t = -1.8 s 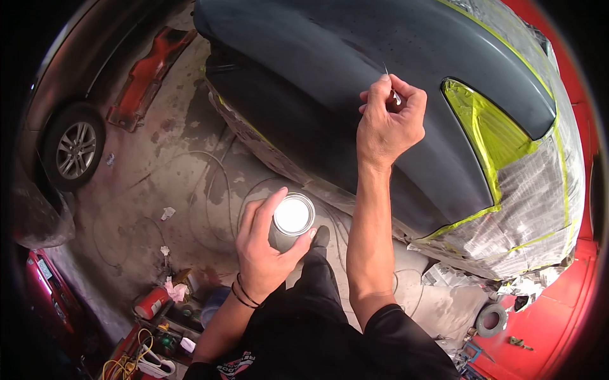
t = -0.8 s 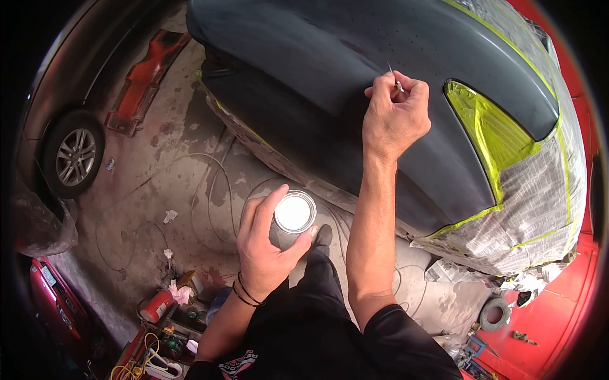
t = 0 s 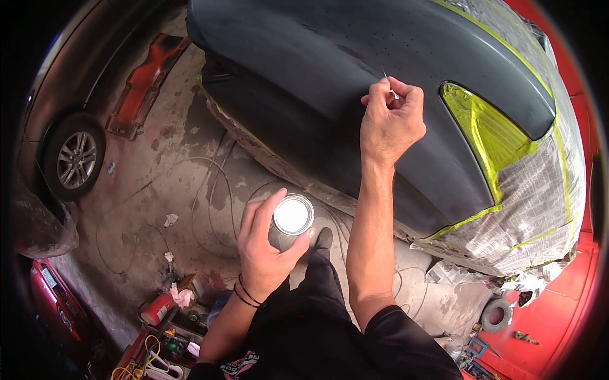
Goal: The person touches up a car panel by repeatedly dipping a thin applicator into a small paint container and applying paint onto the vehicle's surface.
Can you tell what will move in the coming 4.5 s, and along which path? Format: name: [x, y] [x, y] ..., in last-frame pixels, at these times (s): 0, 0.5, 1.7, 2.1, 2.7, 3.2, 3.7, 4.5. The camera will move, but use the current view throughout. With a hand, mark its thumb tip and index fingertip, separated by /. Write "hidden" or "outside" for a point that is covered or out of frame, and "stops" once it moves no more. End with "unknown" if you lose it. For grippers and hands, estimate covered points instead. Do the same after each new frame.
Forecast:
small metal paint can: [292, 217] [292, 200] [286, 197] [287, 195] [285, 199] [279, 200] [279, 202] [331, 221]
thin paint applicator: [390, 86] [381, 76] [379, 77] [379, 78] [379, 72] [378, 76] [376, 72] [353, 260]
left hand: [304, 230]/[283, 190] [304, 213]/[283, 173] [300, 210]/[277, 169] [301, 209]/[277, 167] [299, 211]/[275, 171] [293, 213]/[269, 172] [295, 215]/[269, 174] [342, 231]/[321, 204]
right hand: [383, 79]/[387, 84] [372, 67]/[375, 73] [369, 70]/[373, 73] [370, 71]/[373, 74] [370, 65]/[374, 69] [368, 68]/[372, 72] [368, 67]/[372, 70] [345, 255]/[348, 254]

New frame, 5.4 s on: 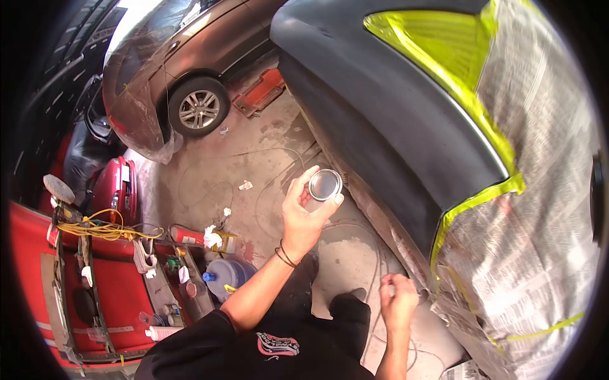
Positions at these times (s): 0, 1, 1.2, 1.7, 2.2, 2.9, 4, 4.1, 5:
small metal paint can: [324, 187] [251, 187] [238, 187] [270, 183] [274, 159] [303, 116] [287, 104] [286, 100] [283, 92]
thin paint applicator: hidden hidden [271, 176] [354, 218] [312, 133] [319, 83] [300, 64] [300, 60] [300, 22]
left hand: [339, 199]/[317, 168] [237, 210]/[226, 186] [250, 194]/[232, 170] [287, 189]/[260, 163] [290, 167]/[263, 139] [320, 124]/[289, 103] [300, 110]/[274, 94] [299, 105]/[274, 89] [294, 95]/[271, 83]
right hand: [381, 286]/[384, 283] [114, 135]/[117, 126] [256, 175]/[263, 174] [344, 216]/[350, 215] [306, 137]/[312, 132] [314, 87]/[323, 80] [292, 69]/[302, 64] [291, 64]/[302, 59] [293, 26]/[300, 23]

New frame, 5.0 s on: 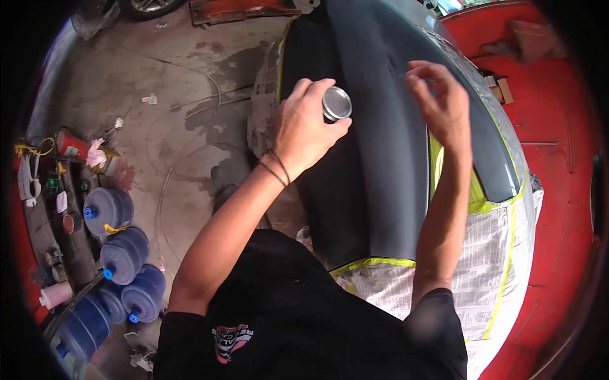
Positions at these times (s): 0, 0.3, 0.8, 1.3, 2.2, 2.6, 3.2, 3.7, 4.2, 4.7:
small metal paint can: [335, 104] [313, 132] [299, 148] [299, 140] [294, 138] [296, 161] [268, 214] [293, 174] [286, 166] [207, 176]
thin paint applicator: [417, 76] [420, 58] [423, 39] [425, 27] hidden hidden [310, 185] [344, 186] [321, 168] [236, 168]
left hand: [344, 120]/[331, 83] [321, 144]/[310, 109] [305, 161]/[297, 124] [308, 156]/[297, 116] [303, 152]/[293, 112] [309, 181]/[290, 140] [280, 224]/[262, 196] [304, 186]/[290, 152] [290, 183]/[292, 138] [202, 201]/[217, 150]
right hand: [411, 73]/[411, 70] [443, 30]/[443, 32] [424, 27]/[426, 29] [423, 27]/[427, 31] [423, 29]/[427, 30] [412, 32]/[410, 36] [309, 182]/[309, 177] [341, 182]/[341, 180] [324, 170]/[319, 168] [239, 172]/[233, 170]

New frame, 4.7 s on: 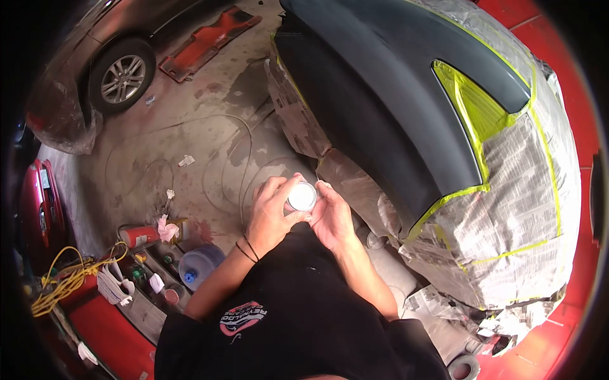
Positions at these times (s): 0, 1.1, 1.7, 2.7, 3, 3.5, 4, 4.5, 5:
small metal paint can: [301, 198] [293, 187] [337, 187] [355, 198] [357, 193] [348, 188] [337, 174] [326, 158] [328, 169]
thin paint applicator: [319, 180] [310, 173] hidden hidden hidden hidden hidden [347, 147] [347, 158]
left hand: [306, 216]/[299, 176] [227, 238]/[221, 225] [219, 234]/[234, 197] [283, 331]/[302, 327] [164, 152]/[169, 120] [166, 182]/[157, 140] [181, 184]/[166, 132] [226, 164]/[206, 98] [326, 188]/[335, 143]
right hand: [322, 182]/[317, 183] [314, 173]/[307, 174] [357, 178]/[348, 177] [372, 192]/[366, 190] [376, 186]/[371, 186] [368, 178]/[360, 176] [356, 163]/[346, 161] [349, 147]/[341, 147] [351, 161]/[345, 160]

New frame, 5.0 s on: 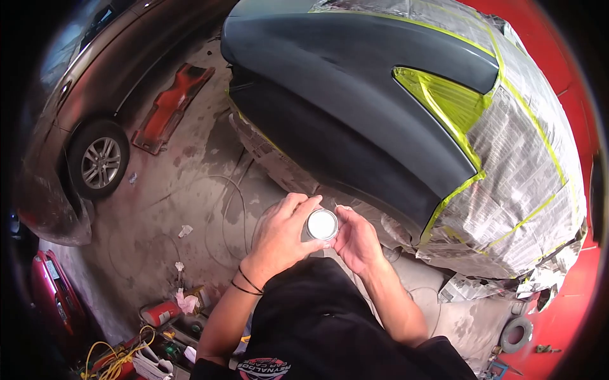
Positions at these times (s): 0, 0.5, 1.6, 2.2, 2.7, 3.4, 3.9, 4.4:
small metal paint can: [321, 225] [348, 219] [356, 169] [341, 133] [341, 132] [338, 141] [334, 152] [328, 148]
thin paint applicator: [337, 206] hidden [386, 182] [369, 143] [359, 138] [393, 137] [394, 117] [393, 114]
left hand: [325, 244]/[320, 199] [349, 236]/[349, 197] [358, 180]/[357, 149] [346, 146]/[340, 115] [347, 146]/[339, 113] [342, 154]/[339, 125] [338, 165]/[334, 134] [331, 162]/[327, 132]
right hand: [341, 207]/[335, 209] [371, 203]/[365, 203] [382, 181]/[386, 176] [365, 142]/[369, 138] [356, 138]/[360, 135] [387, 133]/[390, 134] [387, 112]/[392, 113] [387, 111]/[391, 112]

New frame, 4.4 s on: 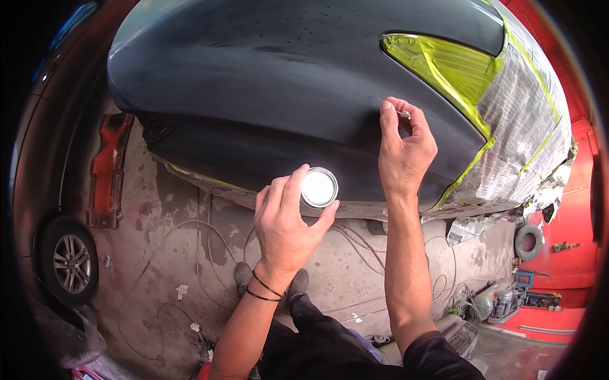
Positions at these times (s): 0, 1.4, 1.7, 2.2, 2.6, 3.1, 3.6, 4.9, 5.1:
small metal paint can: [318, 189] [293, 160] [293, 176] [290, 180] [287, 181] [287, 164] [284, 147] [235, 148] [234, 149]
thin paint applicator: [393, 107] [332, 140] [369, 83] [356, 79] [362, 82] [334, 144] [317, 138] [305, 47] [303, 47]
left hand: [327, 204]/[309, 167] [307, 174]/[279, 136] [307, 188]/[280, 152] [304, 193]/[278, 158] [301, 193]/[275, 158] [300, 180]/[273, 140] [298, 168]/[269, 120] [250, 168]/[224, 121] [250, 169]/[223, 123]
right hand: [385, 105]/[388, 103] [326, 139]/[329, 133] [357, 82]/[363, 81] [347, 76]/[355, 76] [353, 78]/[360, 77] [329, 145]/[332, 138] [312, 139]/[317, 133] [294, 42]/[303, 47] [292, 42]/[301, 47]

